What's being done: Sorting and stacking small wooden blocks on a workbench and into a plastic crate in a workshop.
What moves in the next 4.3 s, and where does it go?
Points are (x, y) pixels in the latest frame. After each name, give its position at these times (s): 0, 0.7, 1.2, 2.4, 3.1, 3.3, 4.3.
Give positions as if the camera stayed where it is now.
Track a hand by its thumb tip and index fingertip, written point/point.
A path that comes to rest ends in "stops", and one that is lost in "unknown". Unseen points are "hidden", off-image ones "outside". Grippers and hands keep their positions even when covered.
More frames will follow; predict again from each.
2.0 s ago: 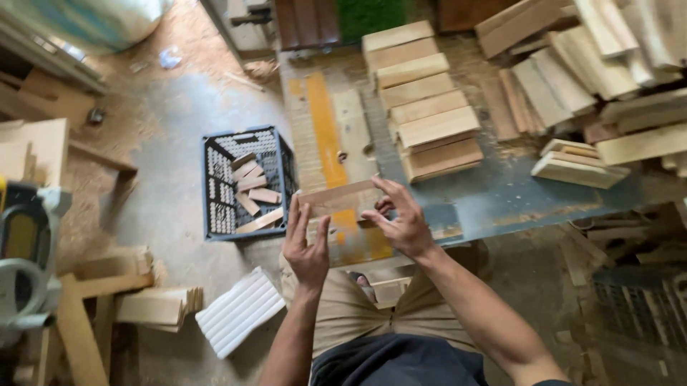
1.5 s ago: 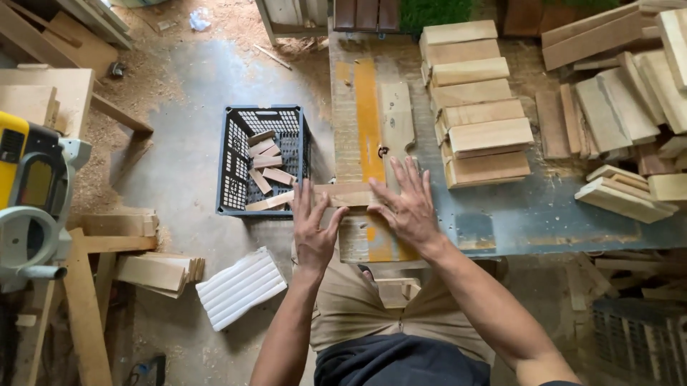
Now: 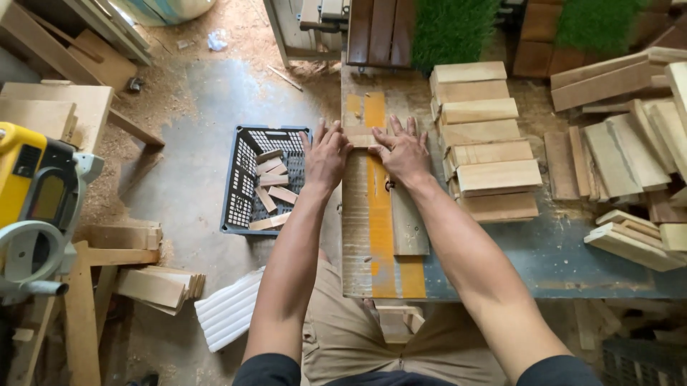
pale pinkish wooden block: (361, 140) (366, 202) (342, 247) (359, 205) (361, 158) (364, 143) (337, 207)
left hand: (353, 144)/(345, 141) (363, 208)/(380, 188) (347, 247)/(339, 218) (362, 216)/(357, 204) (361, 164)/(356, 154) (361, 151)/(355, 142) (314, 207)/(323, 202)
right hand: (372, 148)/(371, 130) (355, 247)/(371, 206) (368, 263)/(364, 235) (372, 219)/(376, 195) (372, 166)/(374, 147) (373, 152)/(373, 134) (352, 197)/(351, 169)

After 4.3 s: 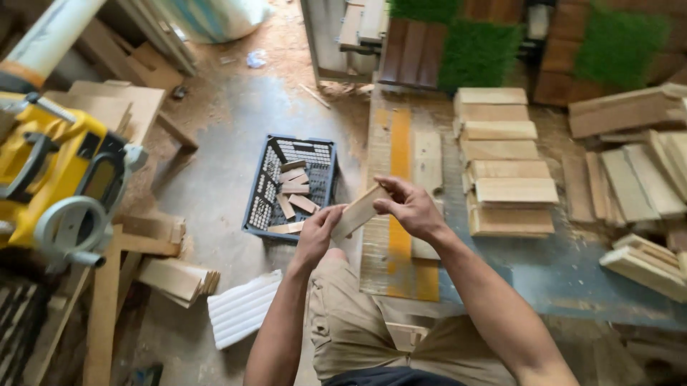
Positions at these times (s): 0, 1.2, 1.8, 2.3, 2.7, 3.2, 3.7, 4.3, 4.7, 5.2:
brown wooden block: (513, 220) (513, 220) (513, 220) (493, 230) (377, 236) (376, 234) (383, 216) (383, 172) (383, 153) (381, 226)
left hand: (338, 209)/(346, 206) (501, 244)/(480, 206) (519, 246)/(484, 203) (481, 243)/(457, 207) (370, 242)/(343, 218) (369, 242)/(350, 220) (378, 225)/(369, 204) (379, 181)/(370, 162) (378, 163)/(371, 141) (392, 229)/(373, 219)
right hand: (375, 202)/(376, 177) (545, 238)/(577, 213) (522, 239)/(556, 212) (506, 245)/(537, 222) (390, 252)/(403, 227) (381, 251)/(387, 230) (392, 226)/(394, 210) (392, 182)/(394, 169) (395, 170)/(401, 147) (398, 250)/(405, 219)

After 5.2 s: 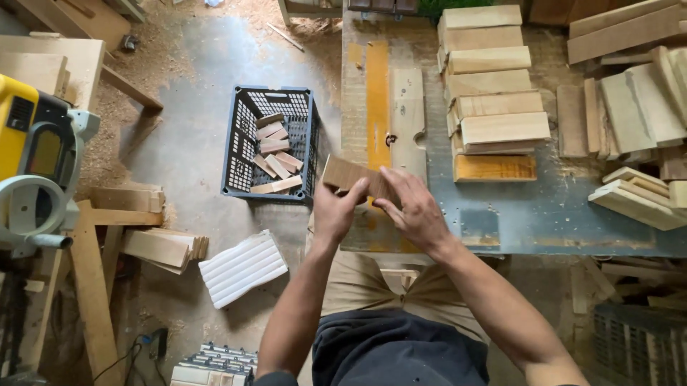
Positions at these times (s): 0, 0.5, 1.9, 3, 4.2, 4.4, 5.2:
brown wooden block: (356, 178) (358, 192) (362, 80) (272, 160) hidden hidden hidden
orange-faced wooden block: (495, 167) (495, 167) (495, 167) (495, 167) (492, 178) (428, 183) (359, 178)
left hand: (367, 180)/(348, 171) (347, 197)/(344, 179) (361, 90)/(354, 74) (266, 176)/(279, 182) (462, 199)/(460, 172) (401, 200)/(397, 185) (335, 173)/(327, 158)
right hand: (375, 203)/(380, 168) (374, 203)/(377, 185) (372, 94)/(373, 72) (361, 181)/(356, 157) (508, 195)/(535, 177) (451, 198)/(464, 183) (367, 192)/(375, 168)

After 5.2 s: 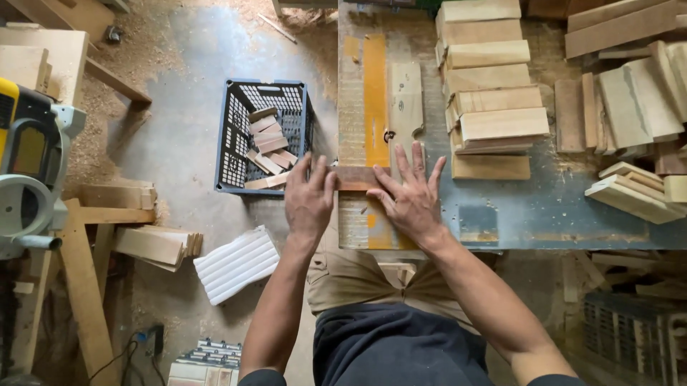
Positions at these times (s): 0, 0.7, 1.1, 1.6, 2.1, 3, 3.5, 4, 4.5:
orange-faced wooden block: (357, 178) (361, 141) (362, 118) (362, 80) (348, 183) (359, 163) (359, 147) (360, 141) (360, 130)
left hand: (334, 173)/(325, 157) (361, 149)/(353, 130) (360, 124)/(353, 106) (359, 92)/(348, 66) (363, 178)/(311, 146) (358, 166)/(348, 149) (359, 148)/(348, 131) (360, 142)/(348, 125) (360, 132)/(349, 115)
right hand: (366, 192)/(374, 167) (368, 150)/(373, 128) (368, 126)/(371, 104) (378, 100)/(383, 75) (361, 209)/(365, 178) (372, 172)/(371, 150) (373, 153)/(372, 133) (371, 148)/(373, 126) (371, 136)/(371, 116)

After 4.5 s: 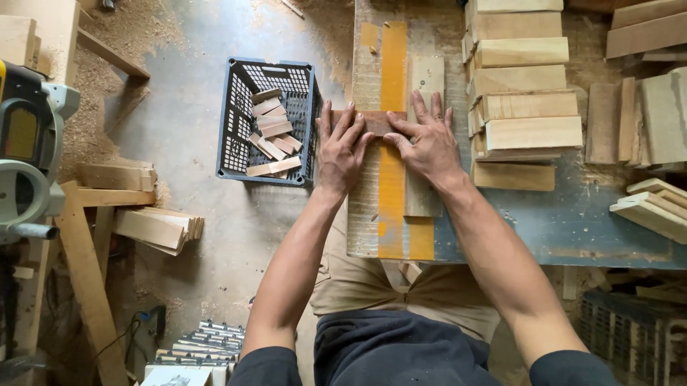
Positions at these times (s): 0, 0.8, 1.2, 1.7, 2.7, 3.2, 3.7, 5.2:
orange-faced wooden block: (370, 123) (371, 70) (359, 140) (323, 149) (269, 152) stops
light tan wooden block: (514, 177) (514, 177) (514, 177) (514, 177) (512, 176) (426, 187) (365, 188) (373, 132)
left hand: (374, 134)/(363, 114) (372, 87)/(364, 62) (341, 143)/(347, 166) (297, 186)/(302, 182) (506, 215)/(488, 173) (410, 215)/(401, 192) (342, 201)/(323, 184) (380, 146)/(375, 126)
right hand: (386, 137)/(387, 115) (387, 82)/(387, 60) (383, 143)/(375, 118) (349, 163)/(348, 135) (527, 202)/(564, 176) (460, 209)/(475, 192) (393, 198)/(399, 183) (387, 151)/(391, 121)

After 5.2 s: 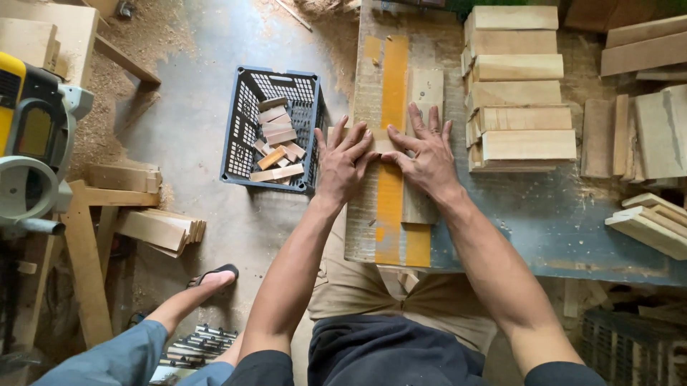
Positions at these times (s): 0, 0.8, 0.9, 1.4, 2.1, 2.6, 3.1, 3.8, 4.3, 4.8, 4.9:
light tan wooden block: (371, 140) (380, 87) (366, 80) (362, 192) (376, 183) (378, 145) (379, 120) (379, 97) (348, 199) (290, 174) (265, 151)
left hand: (378, 154)/(374, 134) (378, 104)/(363, 71) (374, 108)/(368, 88) (363, 198)/(323, 175) (374, 195)/(369, 174) (376, 158)/(371, 139) (378, 132)/(372, 112) (375, 101)/(379, 95) (308, 204)/(324, 189) (276, 201)/(273, 189) (272, 174)/(272, 173)
right hand: (384, 158)/(389, 130) (395, 101)/(394, 84) (394, 112)/(396, 88) (379, 216)/(385, 191) (384, 199)/(388, 178) (386, 158)/(391, 139) (388, 131)/(392, 111) (392, 113)/(392, 81) (380, 189)/(384, 162) (343, 190)/(346, 163) (349, 193)/(352, 164)

